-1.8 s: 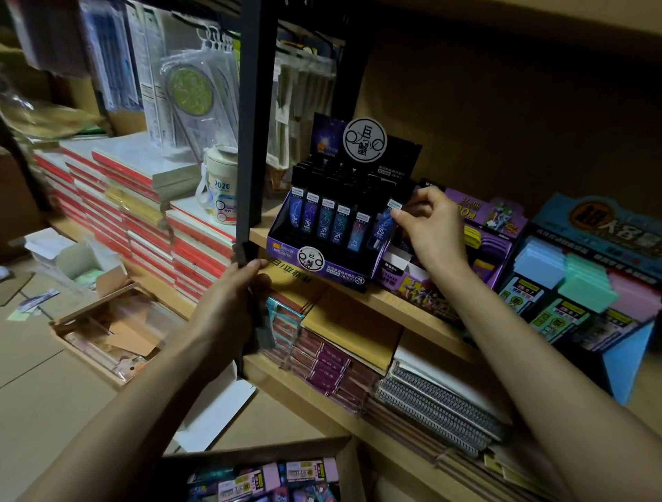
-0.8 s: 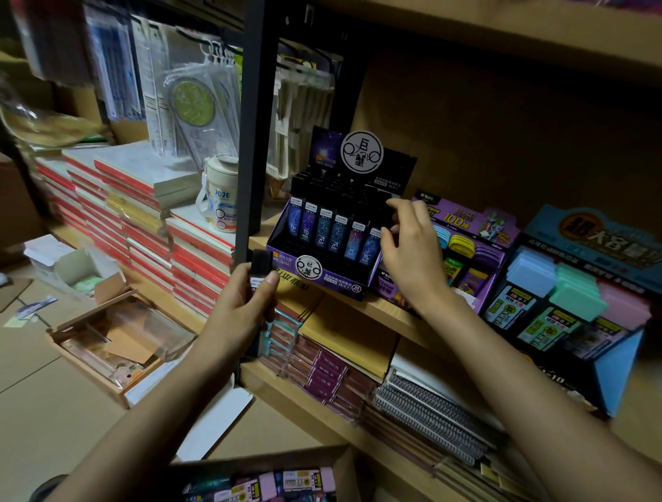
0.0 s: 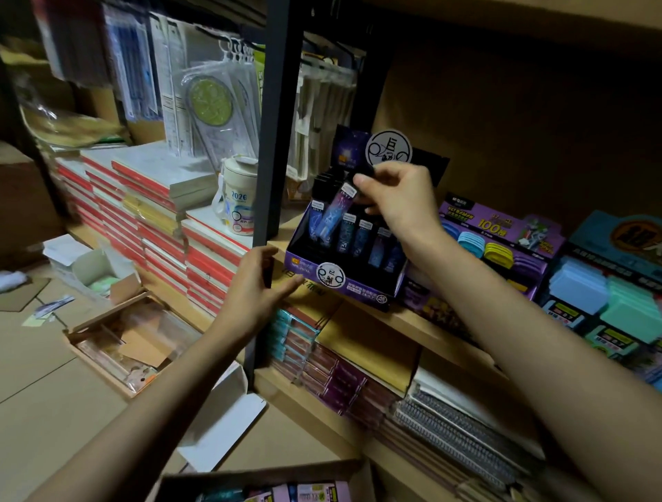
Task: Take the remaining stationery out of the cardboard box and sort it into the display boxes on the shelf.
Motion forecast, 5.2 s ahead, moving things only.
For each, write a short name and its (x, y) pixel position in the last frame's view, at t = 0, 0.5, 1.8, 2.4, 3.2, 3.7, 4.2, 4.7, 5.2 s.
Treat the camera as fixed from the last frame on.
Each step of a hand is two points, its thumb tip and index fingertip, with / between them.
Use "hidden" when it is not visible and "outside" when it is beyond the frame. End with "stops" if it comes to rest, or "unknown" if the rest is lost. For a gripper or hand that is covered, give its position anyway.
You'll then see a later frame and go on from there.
purple galaxy-print lead tube: (339, 207) (328, 225) hidden hidden hidden hidden hidden hidden hidden
wide pink-capped lead case: (323, 497) (323, 497) (323, 497) (323, 497) outside outside outside outside outside
left hand: (301, 274)/(278, 244) (314, 275)/(296, 239) outside outside outside outside outside outside outside
right hand: (355, 176)/(354, 181) (320, 194)/(319, 195) outside outside/(323, 489) outside outside outside outside outside

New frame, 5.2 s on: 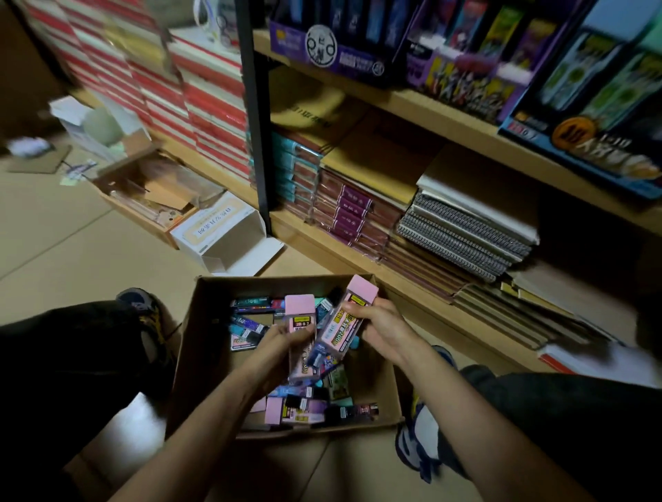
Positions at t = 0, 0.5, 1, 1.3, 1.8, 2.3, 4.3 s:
wide pink-capped lead case: (346, 315) (357, 264) (440, 84) outside outside outside outside
wide pink-capped lead case: (301, 333) (310, 268) (302, 72) (369, 5) (448, 40) (464, 46) outside
indigo galaxy-print lead tube: (316, 357) (335, 255) (332, 105) (392, 49) (458, 69) (473, 71) outside
left hand: (315, 330)/(321, 329) (335, 275)/(339, 268) (334, 110)/(330, 115) (393, 55)/(390, 59) (461, 80)/(453, 79) (470, 86)/(466, 81) outside/(213, 8)
right hand: (339, 310)/(340, 302) (348, 253)/(346, 242) (448, 71)/(452, 39) outside outside outside outside

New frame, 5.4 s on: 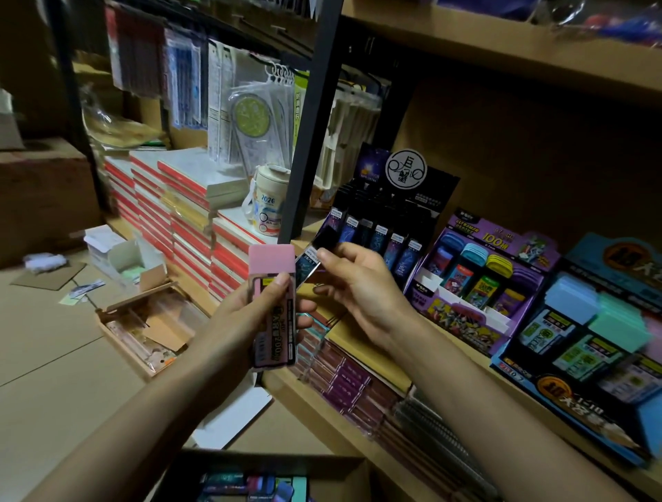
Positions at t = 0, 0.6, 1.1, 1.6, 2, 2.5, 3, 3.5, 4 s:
wide pink-capped lead case: (272, 305) (260, 297) (268, 300) (286, 307) (385, 364) outside (655, 377) (646, 375) (659, 380)
dark blue galaxy-print lead tube: (307, 264) (366, 235) (365, 236) stops
left hand: (284, 276)/(296, 271) (270, 269)/(278, 262) (275, 274)/(285, 266) (295, 283)/(307, 277) (411, 358)/(412, 333) (554, 399)/(553, 351) (574, 407)/(565, 374) (571, 406)/(568, 376) outside/(317, 499)
right hand: (317, 253)/(311, 252) (372, 215)/(371, 213) (373, 218)/(373, 219) (362, 228)/(362, 243) (413, 330)/(413, 335) outside outside outside outside

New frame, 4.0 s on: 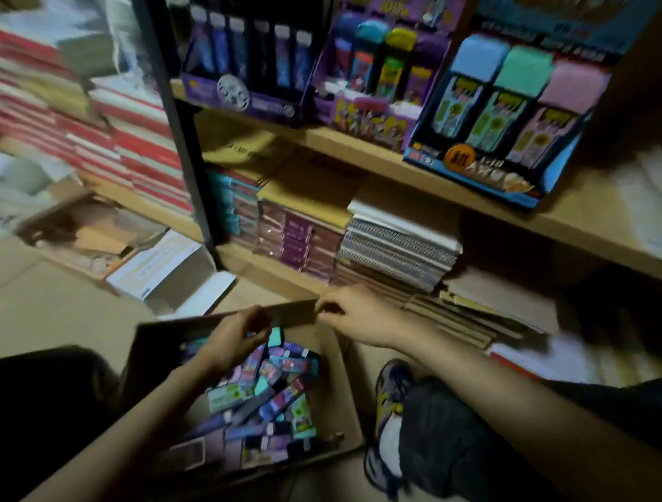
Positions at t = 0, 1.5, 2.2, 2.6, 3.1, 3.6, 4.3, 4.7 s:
wide green-capped lead case: hidden (267, 345) (258, 353) (257, 352) (274, 344) (291, 308) (459, 105) (501, 93)
blue and red cartoon lead case: hidden (233, 338) (233, 338) (242, 353) (237, 334) (257, 300) (304, 101) (321, 90)
blue and red cartoon lead case: hidden (246, 348) (245, 359) (254, 371) (240, 353) (255, 301) (273, 122) (293, 112)
teal galaxy-print lead tube: hidden (242, 369) (236, 384) (241, 392) (225, 372) (240, 321) (256, 176) (275, 161)
left hand: (268, 332)/(269, 326) (231, 360)/(221, 343) (237, 365)/(225, 369) (245, 402)/(237, 368) (240, 375)/(235, 371) (262, 325)/(263, 322) (294, 153)/(297, 151) (309, 143)/(310, 142)
right hand: (316, 313)/(314, 313) (274, 346)/(282, 335) (272, 362)/(272, 353) (273, 360)/(272, 354) (285, 336)/(285, 333) (298, 284)/(298, 283) (503, 50)/(513, 40) (529, 50)/(532, 37)

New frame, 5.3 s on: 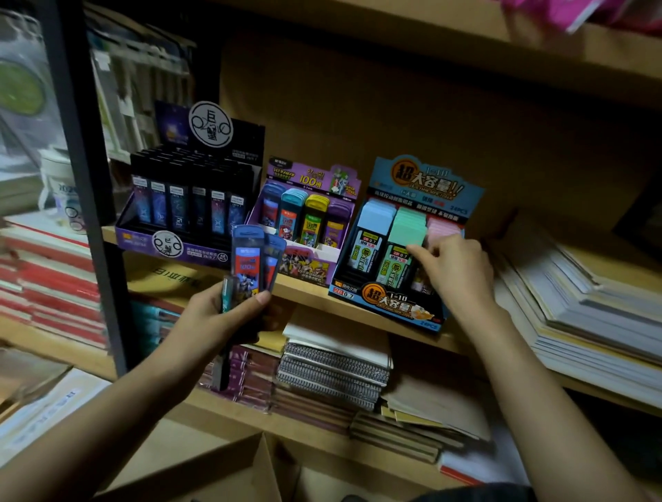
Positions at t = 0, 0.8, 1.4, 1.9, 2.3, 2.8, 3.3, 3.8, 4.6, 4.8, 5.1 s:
blue and red cartoon lead case: (271, 264) (231, 213) (263, 205) (258, 205) (254, 185) hidden hidden hidden hidden hidden hidden
blue and red cartoon lead case: (246, 265) (148, 239) (141, 241) (160, 242) (186, 241) (243, 197) (270, 195) (268, 212) (265, 210) (262, 208) (274, 179)
teal galaxy-print lead tube: (225, 316) (126, 290) (120, 290) (138, 287) (161, 286) (133, 271) (150, 263) (154, 268) (204, 238) (230, 231) (238, 233)
left hand: (265, 297)/(269, 291) (170, 273)/(171, 262) (160, 269)/(165, 264) (176, 269)/(180, 264) (199, 271)/(203, 266) (178, 256)/(178, 261) (169, 243)/(159, 239) (164, 247)/(165, 249) (214, 216)/(216, 218) (239, 208)/(241, 209) (246, 208)/(248, 208)
right hand: (410, 241)/(428, 263) (259, 185)/(257, 187) (271, 180)/(277, 168) (267, 173)/(270, 172) (203, 206)/(196, 208) (255, 169)/(256, 163) (280, 172)/(281, 162) (274, 205)/(283, 187) (268, 183)/(269, 190) (258, 189)/(261, 194) (282, 145)/(281, 151)

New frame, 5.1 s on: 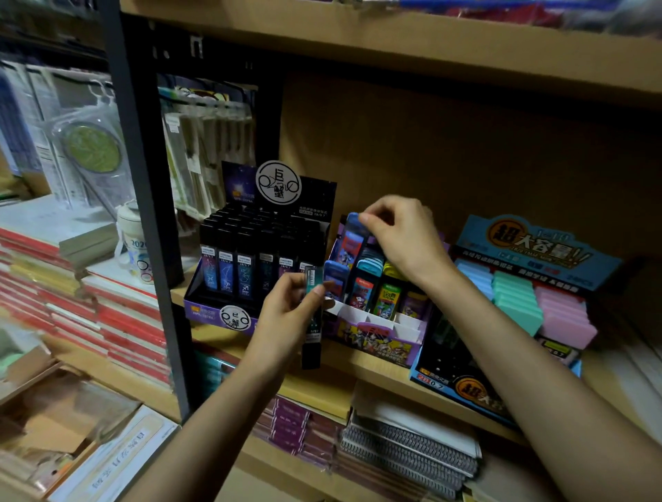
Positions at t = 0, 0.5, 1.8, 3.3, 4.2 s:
blue and red cartoon lead case: (349, 246) (346, 248) (341, 259) (337, 278) hidden
teal galaxy-print lead tube: (312, 316) (309, 325) (305, 332) (255, 349) (260, 276)
left hand: (320, 285)/(323, 286) (318, 297)/(320, 296) (319, 307)/(322, 305) (237, 323)/(248, 316) (232, 316)/(227, 289)
right hand: (359, 210)/(358, 216) (349, 215)/(353, 219) (344, 248)/(349, 246) (265, 347)/(263, 326) (267, 251)/(266, 244)

